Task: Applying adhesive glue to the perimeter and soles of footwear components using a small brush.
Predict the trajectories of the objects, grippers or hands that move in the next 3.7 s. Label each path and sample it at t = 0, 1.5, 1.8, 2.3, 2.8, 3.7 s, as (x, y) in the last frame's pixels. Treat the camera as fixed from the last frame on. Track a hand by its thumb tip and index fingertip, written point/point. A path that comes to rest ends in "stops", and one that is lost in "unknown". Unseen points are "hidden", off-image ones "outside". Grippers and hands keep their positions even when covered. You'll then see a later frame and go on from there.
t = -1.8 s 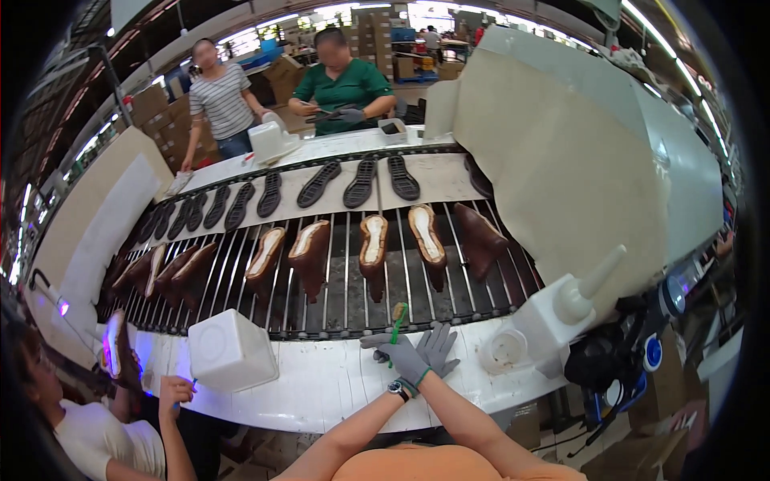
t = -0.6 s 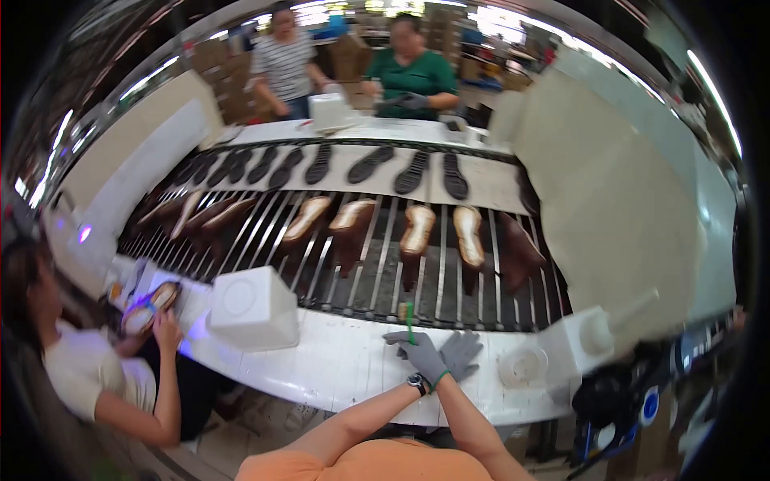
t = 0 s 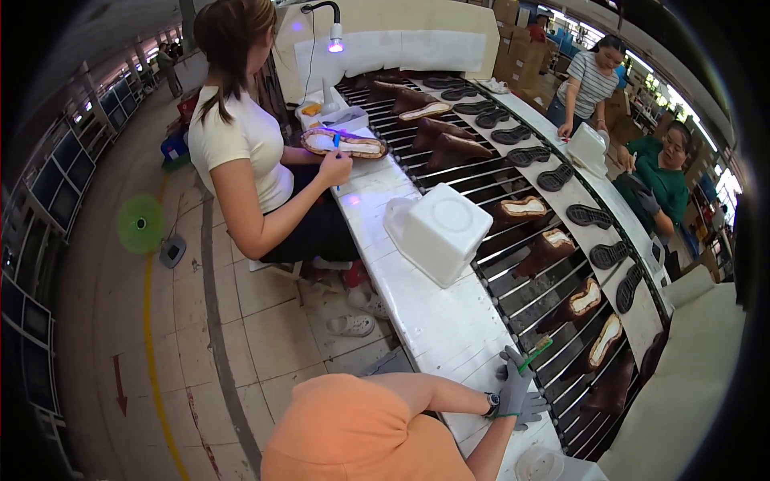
green glue brush: (533, 355) (614, 402) (630, 369) (591, 454) (532, 479) (504, 456)
brown leather ankle boot: (611, 387) (611, 387) (614, 379) (541, 384) (453, 362) (466, 423)
right hand: (509, 362)/(507, 348) (600, 395)/(619, 417) (616, 380)/(638, 378) (569, 466)/(596, 453) outside (499, 469)/(510, 460)

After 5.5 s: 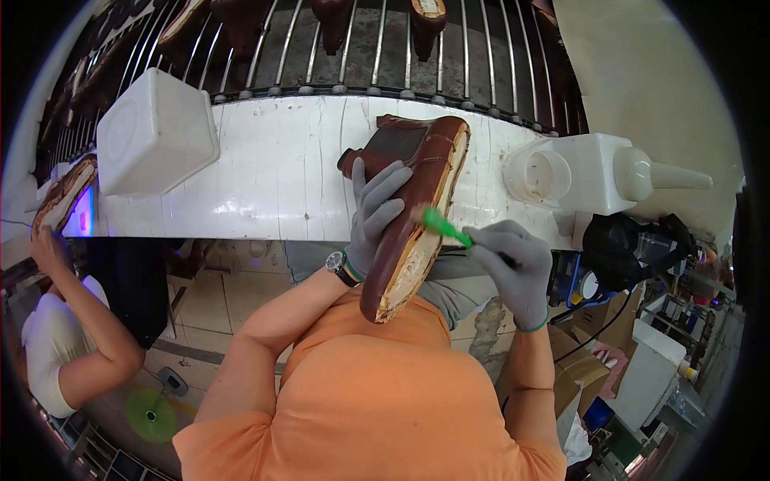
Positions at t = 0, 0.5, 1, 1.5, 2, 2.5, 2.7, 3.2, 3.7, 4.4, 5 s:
green glue brush: (450, 231) (440, 270) (450, 248) (460, 187) (506, 92) (497, 111) (528, 8) (498, 144) (544, 195) (488, 214) (439, 130)
brown leather ankle boot: (411, 210) (409, 205) (421, 197) (418, 155) (442, 114) (445, 90) (444, 91) (426, 80) (392, 198) (419, 234) (421, 231)
left hand: (424, 222)/(401, 203) (432, 208)/(393, 182) (441, 208)/(451, 155) (411, 211)/(451, 132) (425, 172)/(453, 128) (418, 123)/(454, 95) (414, 120)/(448, 93) (403, 112)/(435, 75) (378, 139)/(414, 155) (399, 173)/(417, 184) (407, 172)/(421, 181)
right hand: (469, 251)/(470, 229) (459, 283)/(456, 267) (480, 268)/(477, 246) (505, 218)/(510, 191) (553, 136)/(554, 108) (549, 106)/(543, 90) (566, 46)/(561, 35) (548, 137)/(541, 123) (545, 220)/(552, 215) (510, 228)/(504, 215) (467, 143)/(466, 139)

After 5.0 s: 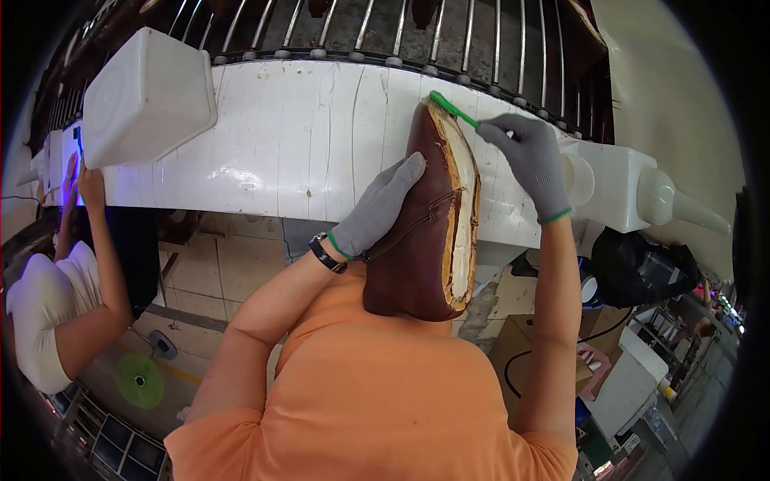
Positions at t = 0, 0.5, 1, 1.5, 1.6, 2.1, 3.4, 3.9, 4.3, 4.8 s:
green glue brush: (457, 112) (478, 167) (468, 151) (471, 226) (477, 181) (478, 182) (498, 277) (484, 259) (476, 242) (478, 237)
brown leather ankle boot: (425, 219) (427, 224) (426, 225) (423, 223) (424, 223) (424, 223) (431, 241) (417, 286) (415, 270) (416, 262)
left hand: (417, 156)/(431, 165) (416, 158)/(433, 167) (411, 155)/(429, 166) (412, 154)/(430, 166) (413, 154)/(431, 167) (412, 155)/(431, 167) (455, 150)/(481, 175) (507, 330)/(501, 277) (506, 295)/(501, 246) (509, 275)/(512, 226)
right hand: (486, 131)/(485, 125) (506, 169)/(501, 163) (499, 161)/(497, 157) (507, 228)/(505, 219) (507, 206)/(505, 198) (509, 211)/(506, 200) (530, 274)/(522, 248) (521, 255)/(508, 224) (520, 249)/(513, 221) (524, 248)/(515, 217)

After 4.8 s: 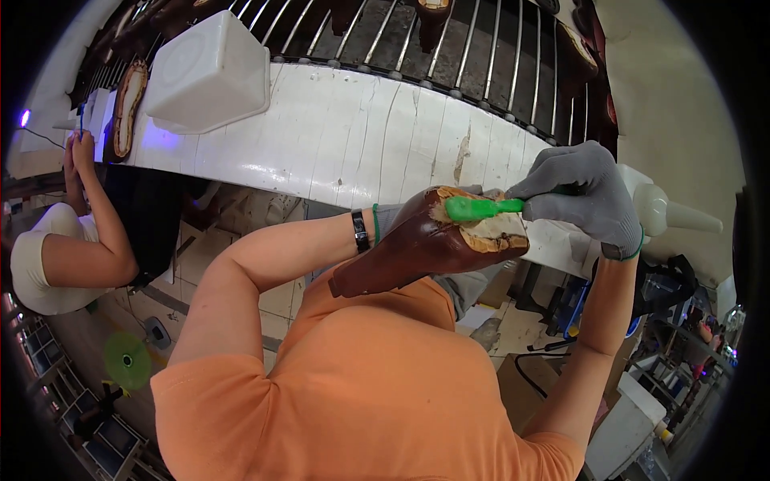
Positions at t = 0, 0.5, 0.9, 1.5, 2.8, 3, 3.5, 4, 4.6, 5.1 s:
green glue brush: (485, 208) (499, 229) (562, 160) (458, 139) (495, 169) (513, 185) (512, 219) (497, 214) (536, 141) (448, 104)
brown leather ankle boot: (431, 240) (430, 252) (414, 166) (410, 129) (404, 91) (377, 90) (430, 110) (472, 16) (495, 13) (495, 13)
left hand: (512, 255)/(515, 215) (507, 236)/(510, 201) (444, 93)/(443, 101) (379, 201)/(385, 115) (394, 135)/(386, 83) (380, 119)/(374, 112) (371, 129)/(390, 140) (486, 45)/(463, 41) (497, 132)/(496, 91) (490, 174)/(498, 137)
right hand: (523, 218)/(516, 192) (530, 218)/(521, 202) (567, 182)/(555, 174) (466, 165)/(464, 159) (497, 184)/(485, 183) (507, 198)/(495, 195) (497, 226)/(490, 231) (492, 230)/(474, 225) (492, 157)/(476, 153) (422, 100)/(397, 101)

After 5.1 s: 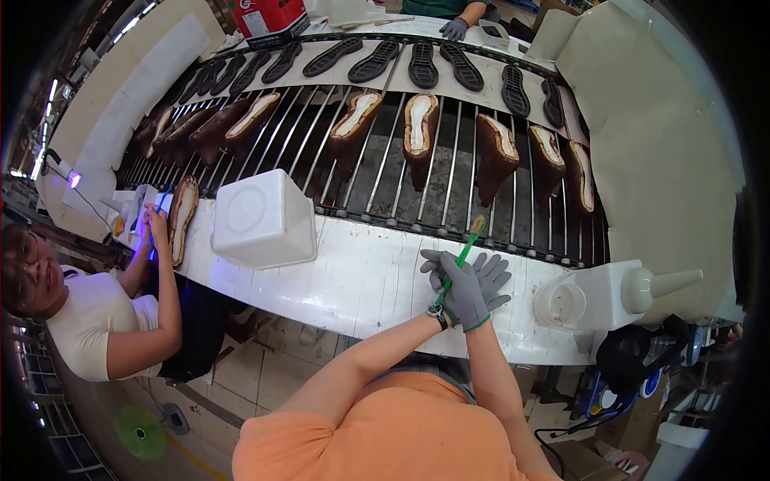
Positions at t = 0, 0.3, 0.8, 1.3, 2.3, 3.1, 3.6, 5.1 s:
green glue brush: (464, 253) (464, 256) (469, 255) (466, 258) (510, 325) (500, 294) (502, 294) (558, 316)
brown leather ankle boot: (580, 182) (580, 182) (580, 182) (580, 182) (580, 182) (558, 151) (573, 159) (462, 292)
left hand: (502, 300)/(507, 266) (504, 301)/(508, 267) (506, 301)/(509, 269) (505, 300)/(510, 270) (567, 224)/(555, 186) (558, 165)/(547, 140) (573, 152)/(559, 137) (485, 276)/(465, 262)
right hand: (444, 253)/(424, 253) (445, 255)/(426, 253) (447, 257)/(430, 254) (446, 258)/(428, 254) (485, 343)/(470, 340) (478, 315)/(465, 310) (477, 312)/(465, 299) (559, 332)/(562, 333)

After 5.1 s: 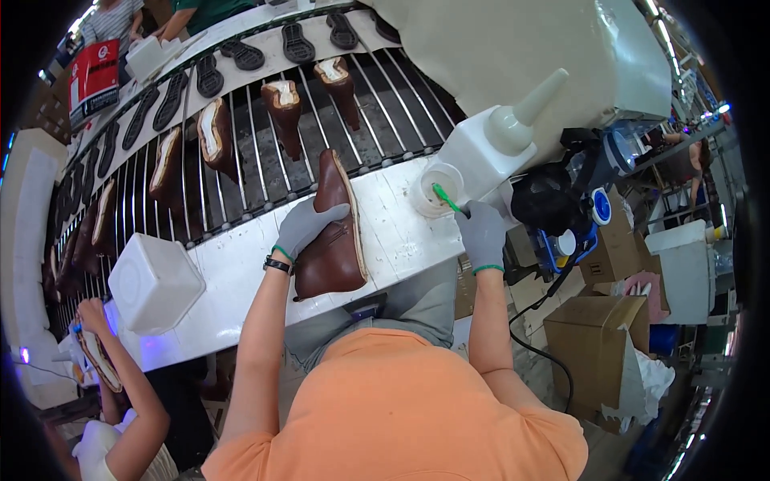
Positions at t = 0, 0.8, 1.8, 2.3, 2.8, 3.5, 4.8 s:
green glue brush: (449, 201) (391, 209) (377, 192) (380, 186) (374, 265) (373, 285) (444, 194)
brown leather ankle boot: (331, 234) (334, 262) (339, 258) (337, 256) (335, 259) (342, 264) (309, 207)
left hand: (346, 208)/(331, 208) (331, 261)/(323, 240) (356, 270)/(320, 256) (357, 264)/(324, 256) (354, 264)/(329, 251) (356, 252)/(339, 222) (305, 250)/(308, 207)
right hand: (458, 214)/(464, 213) (412, 236)/(403, 231) (394, 216)/(393, 206) (396, 204)/(395, 196) (397, 276)/(389, 261) (400, 292)/(391, 273) (456, 219)/(454, 203)

